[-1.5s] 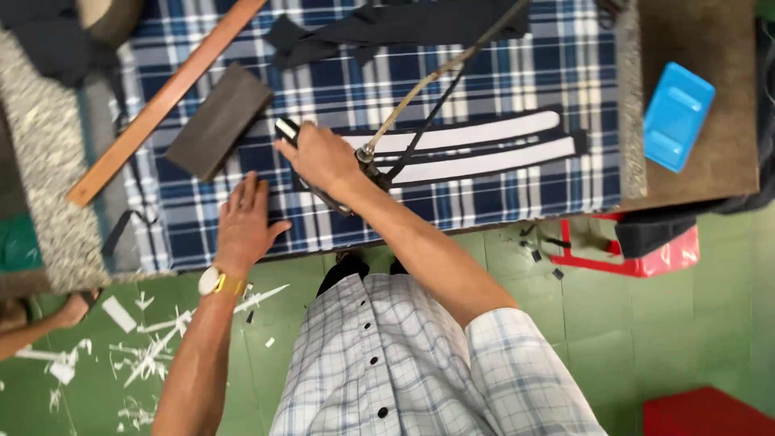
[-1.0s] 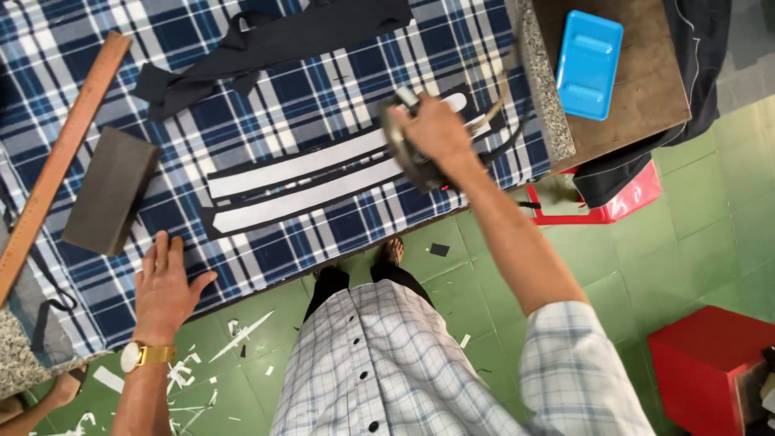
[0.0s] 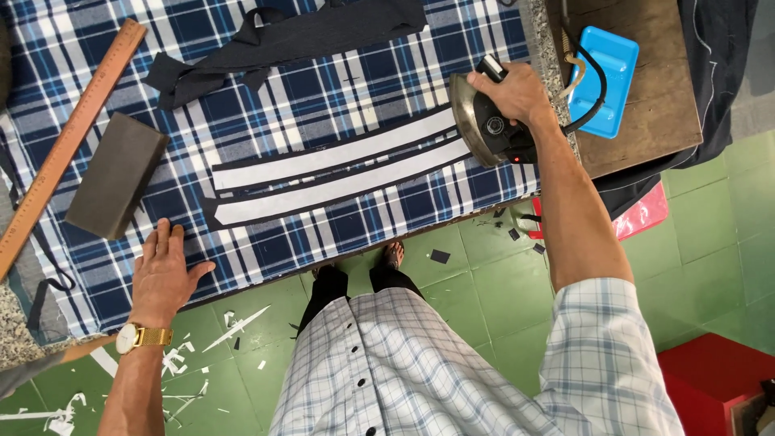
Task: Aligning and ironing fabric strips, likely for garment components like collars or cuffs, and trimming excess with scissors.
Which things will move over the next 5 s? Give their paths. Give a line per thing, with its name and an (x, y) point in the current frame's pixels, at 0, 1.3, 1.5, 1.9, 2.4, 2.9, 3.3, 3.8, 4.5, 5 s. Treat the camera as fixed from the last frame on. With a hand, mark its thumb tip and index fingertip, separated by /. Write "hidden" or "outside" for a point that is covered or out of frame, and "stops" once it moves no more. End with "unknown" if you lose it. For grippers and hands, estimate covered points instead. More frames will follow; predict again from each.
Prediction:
steam iron: (490, 121) (255, 211) (322, 197) (465, 130) (491, 114) (407, 158) (258, 211) (200, 222) (371, 175) (499, 116)
right hand: (467, 75)/(491, 84) (179, 201)/(214, 193) (260, 185)/(283, 180) (444, 90)/(467, 93) (470, 72)/(495, 85) (363, 158)/(393, 148) (180, 207)/(225, 200) (120, 203)/(165, 199) (326, 159)/(352, 157) (478, 74)/(501, 76)

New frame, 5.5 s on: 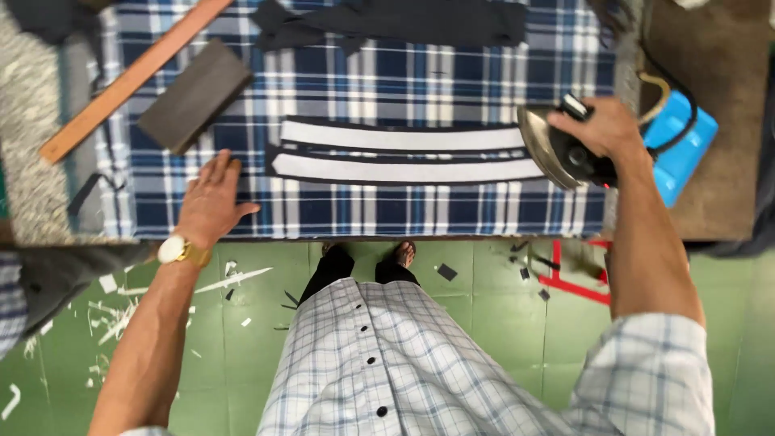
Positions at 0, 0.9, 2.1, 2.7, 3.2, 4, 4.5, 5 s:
steam iron: (567, 148) (283, 160) (491, 164) (486, 164) (373, 166) (553, 154) (562, 152) (390, 159)
dark rectangular pressing block: (195, 96) (195, 96) (385, 137) (302, 127) (298, 128) (300, 126) (299, 126) (270, 121)
left hand: (257, 206)/(236, 161) (227, 164)/(211, 147) (390, 174)/(382, 140) (319, 164)/(300, 132) (315, 166)/(296, 133) (325, 161)/(302, 131) (318, 164)/(297, 130) (287, 160)/(260, 126)
right hand: (550, 116)/(569, 118) (219, 129)/(252, 137) (474, 117)/(494, 132) (461, 127)/(477, 139) (329, 132)/(355, 141) (546, 113)/(563, 125) (543, 119)/(567, 129) (347, 149)/(370, 150)

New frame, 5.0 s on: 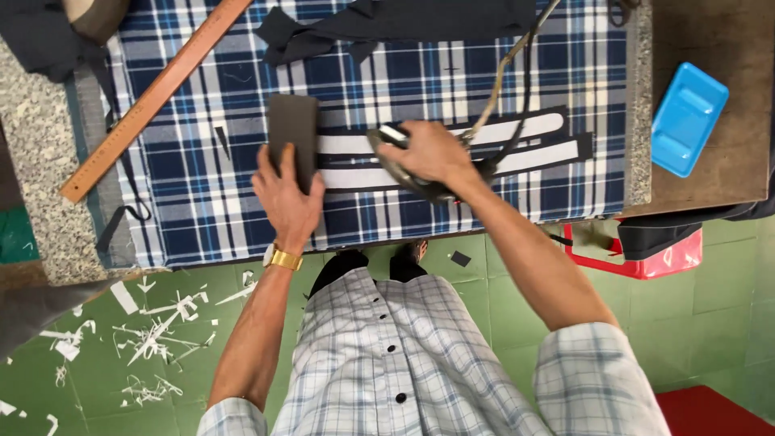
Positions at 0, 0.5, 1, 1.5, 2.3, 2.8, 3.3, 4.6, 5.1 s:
steam iron: (421, 167) (299, 165) (426, 165) (567, 132) (650, 162) (709, 120) (719, 121) (726, 112) (726, 112)
dark rectangular pressing block: (293, 138) (152, 163) (300, 144) (337, 139) (576, 124) (602, 119) (584, 95) (550, 55) (550, 55)
dark fabric scrap: (397, 21) (397, 21) (397, 21) (397, 21) (397, 21) (397, 21) (397, 21) (424, 35) (446, 121)
tailor's scissors: (621, 10) (621, 10) (621, 10) (621, 10) (621, 10) (621, 10) (621, 10) (621, 10) outside
left hand: (316, 176)/(287, 146) (204, 190)/(154, 173) (321, 177)/(298, 148) (364, 173)/(338, 145) (596, 167)/(583, 124) (624, 158)/(608, 119) (581, 139)/(589, 91) (409, 89)/(399, 89) (450, 170)/(450, 140)
right hand: (380, 162)/(399, 159) (243, 134)/(270, 141) (391, 139)/(416, 143) (558, 93)/(577, 103) (637, 128)/(648, 128) (730, 73)/(732, 91) (725, 117)/(771, 88) (592, 82)/(604, 57) (621, 27)/outside

